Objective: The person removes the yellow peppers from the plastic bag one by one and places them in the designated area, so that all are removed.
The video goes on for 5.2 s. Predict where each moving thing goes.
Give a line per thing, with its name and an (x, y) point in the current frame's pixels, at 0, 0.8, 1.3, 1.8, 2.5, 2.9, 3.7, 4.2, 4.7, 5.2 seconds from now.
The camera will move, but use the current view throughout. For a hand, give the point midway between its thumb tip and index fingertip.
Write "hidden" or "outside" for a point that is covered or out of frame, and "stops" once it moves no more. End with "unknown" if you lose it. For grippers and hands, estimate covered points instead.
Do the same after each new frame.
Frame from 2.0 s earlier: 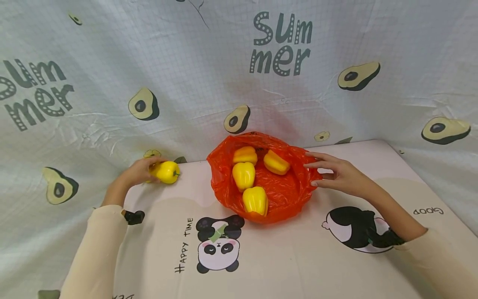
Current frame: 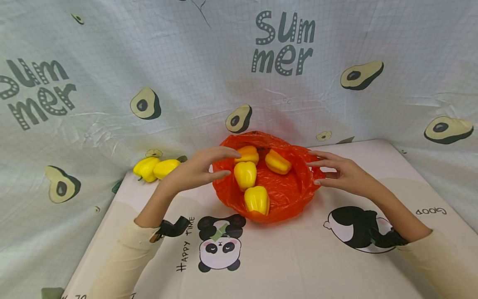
yellow bell pepper: (257, 200) (257, 200) (257, 200) (257, 200) (258, 201) (257, 203) (270, 182) (267, 174) (259, 172) (253, 175)
left hand: (232, 168) (257, 182) (258, 192) (258, 199) (257, 202) (260, 204) (273, 182) (273, 171) (266, 168) (257, 173)

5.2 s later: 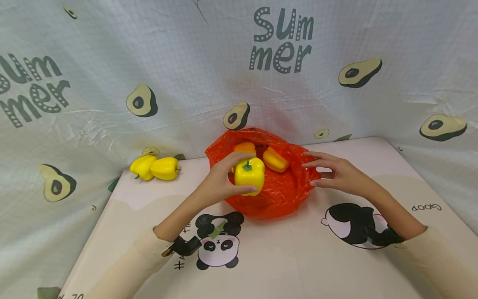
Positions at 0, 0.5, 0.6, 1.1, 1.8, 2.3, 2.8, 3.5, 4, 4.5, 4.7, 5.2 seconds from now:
yellow bell pepper: (249, 176) (234, 183) (232, 185) (214, 187) (199, 186) (193, 184) (187, 183) (181, 172) (182, 164) (188, 166) stops
left hand: (253, 173) (237, 179) (233, 180) (216, 182) (201, 183) (195, 180) (189, 177) (182, 166) (183, 157) (190, 161) stops

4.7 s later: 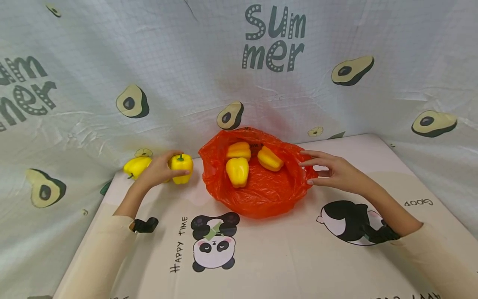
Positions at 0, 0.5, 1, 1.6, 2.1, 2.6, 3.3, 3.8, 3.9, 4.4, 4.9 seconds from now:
left hand: (183, 162) (185, 161) (191, 158) (195, 161) (191, 166) (185, 170) stops

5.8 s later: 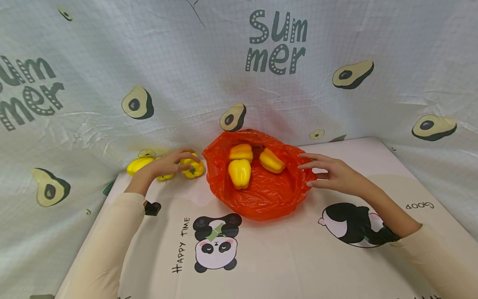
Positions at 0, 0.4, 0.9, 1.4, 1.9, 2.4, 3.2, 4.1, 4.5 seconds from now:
yellow bell pepper: (192, 167) (192, 167) (185, 166) (182, 163) stops
left hand: (192, 165) (194, 165) (189, 166) (197, 136) (255, 157) (268, 158) (272, 154) (270, 156) (269, 160)

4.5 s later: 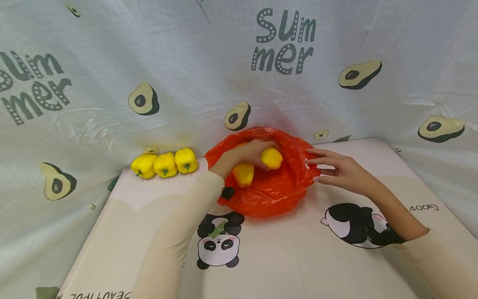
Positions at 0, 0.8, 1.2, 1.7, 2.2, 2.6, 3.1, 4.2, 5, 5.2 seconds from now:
yellow bell pepper: (271, 158) (270, 154) (268, 155) (266, 154) (262, 156) (261, 157) (257, 155) (235, 154) (218, 155) (213, 157)
left hand: (273, 160) (274, 159) (273, 160) (271, 157) (264, 158) (265, 160) (262, 157) (237, 150) (219, 148) (214, 149)

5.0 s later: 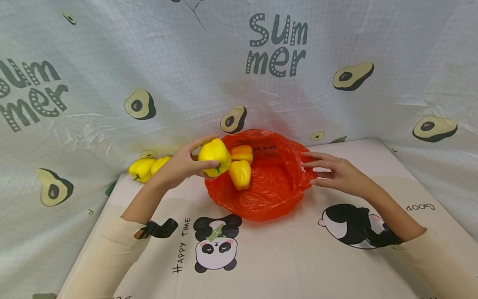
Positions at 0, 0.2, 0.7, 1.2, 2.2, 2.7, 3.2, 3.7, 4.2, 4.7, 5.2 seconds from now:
yellow bell pepper: (214, 158) (209, 159) (194, 165) (186, 168) (172, 175) (163, 180) (147, 184) (137, 187) (127, 195) stops
left hand: (215, 151) (210, 152) (196, 158) (188, 162) (173, 168) (165, 176) (148, 180) (136, 181) (126, 190) stops

